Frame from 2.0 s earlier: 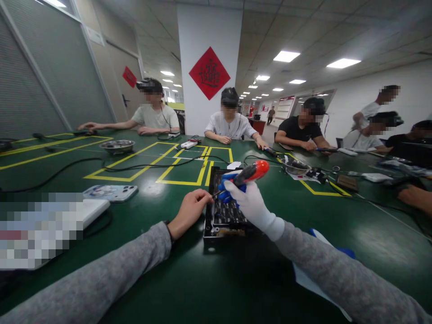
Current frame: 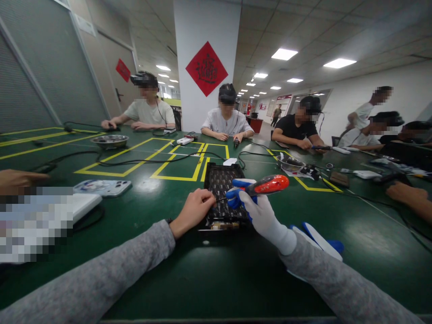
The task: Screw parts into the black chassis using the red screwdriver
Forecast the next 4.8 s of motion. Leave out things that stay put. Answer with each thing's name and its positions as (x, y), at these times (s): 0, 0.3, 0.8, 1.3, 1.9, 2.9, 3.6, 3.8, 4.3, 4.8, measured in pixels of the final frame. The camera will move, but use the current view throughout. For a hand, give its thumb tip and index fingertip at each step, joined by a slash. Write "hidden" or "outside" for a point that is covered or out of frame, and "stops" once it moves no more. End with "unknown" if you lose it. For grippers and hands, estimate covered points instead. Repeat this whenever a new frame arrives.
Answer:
red and black screwdriver: (257, 188) (258, 186) (272, 179) (264, 179) (266, 179) (251, 171) stops
left hand: (214, 198)/(214, 208) (214, 197)/(213, 208) (217, 193)/(219, 206) (225, 202)/(231, 214) (226, 204)/(229, 217) (237, 210)/(237, 211) stops
right hand: (240, 193)/(238, 184) (243, 188)/(239, 181) (264, 179)/(254, 178) (258, 180)/(249, 181) (260, 179)/(250, 180) (252, 177)/(244, 175) (255, 177)/(243, 174) (253, 178)/(244, 174) stops

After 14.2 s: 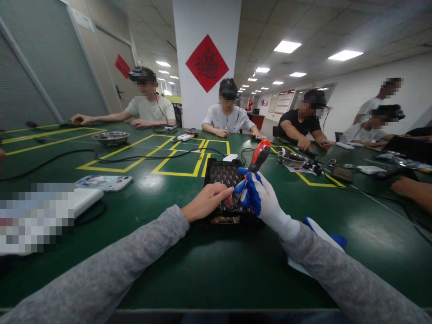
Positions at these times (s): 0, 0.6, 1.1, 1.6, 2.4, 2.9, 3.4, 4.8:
left hand: (233, 189)/(233, 205) (233, 189)/(232, 210) (233, 189)/(232, 210) (234, 186)/(233, 208) (234, 192)/(234, 204) (237, 207)/(237, 206) stops

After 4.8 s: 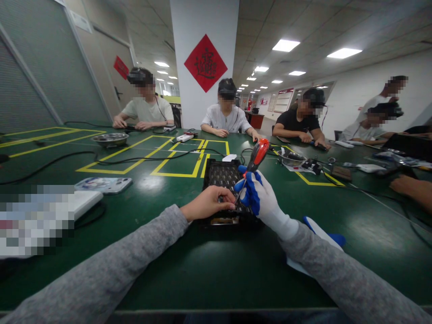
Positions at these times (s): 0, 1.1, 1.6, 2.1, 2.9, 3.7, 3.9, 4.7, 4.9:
red and black screwdriver: (252, 167) (263, 180) (241, 190) (254, 182) (265, 180) (264, 180) (272, 172) stops
left hand: (237, 208)/(237, 206) (206, 169)/(203, 187) (201, 167)/(201, 187) (220, 182)/(211, 187) (221, 187)/(221, 184) (224, 187)/(224, 185) (223, 183)/(223, 190) (225, 188)/(225, 184) (226, 188)/(226, 184)
right hand: (252, 174)/(244, 169) (249, 177)/(252, 170) (233, 197)/(229, 181) (247, 180)/(244, 174) (260, 171)/(256, 173) (253, 178)/(258, 165) (259, 171)/(260, 165) stops

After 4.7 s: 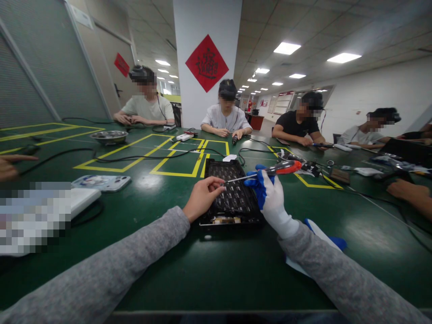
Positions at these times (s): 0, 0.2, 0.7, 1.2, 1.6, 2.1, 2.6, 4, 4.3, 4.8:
red and black screwdriver: (270, 172) (270, 171) (263, 175) (262, 175) (263, 174) (268, 169) (260, 170) (259, 172) (258, 173) (263, 171)
left hand: (225, 188)/(225, 184) (225, 189)/(225, 185) (225, 191)/(226, 188) (224, 192)/(227, 186) (214, 180)/(219, 179) (207, 179)/(209, 169) (238, 200)/(236, 205) (233, 185)/(236, 208) (234, 187)/(236, 211) (226, 177)/(233, 199)
right hand: (265, 172)/(260, 167) (261, 173)/(258, 168) (248, 182)/(248, 173) (246, 182)/(244, 176) (250, 180)/(247, 171) (264, 174)/(256, 170) (254, 181)/(249, 173) (255, 180)/(249, 174) (255, 180)/(248, 174) (262, 176)/(254, 172)

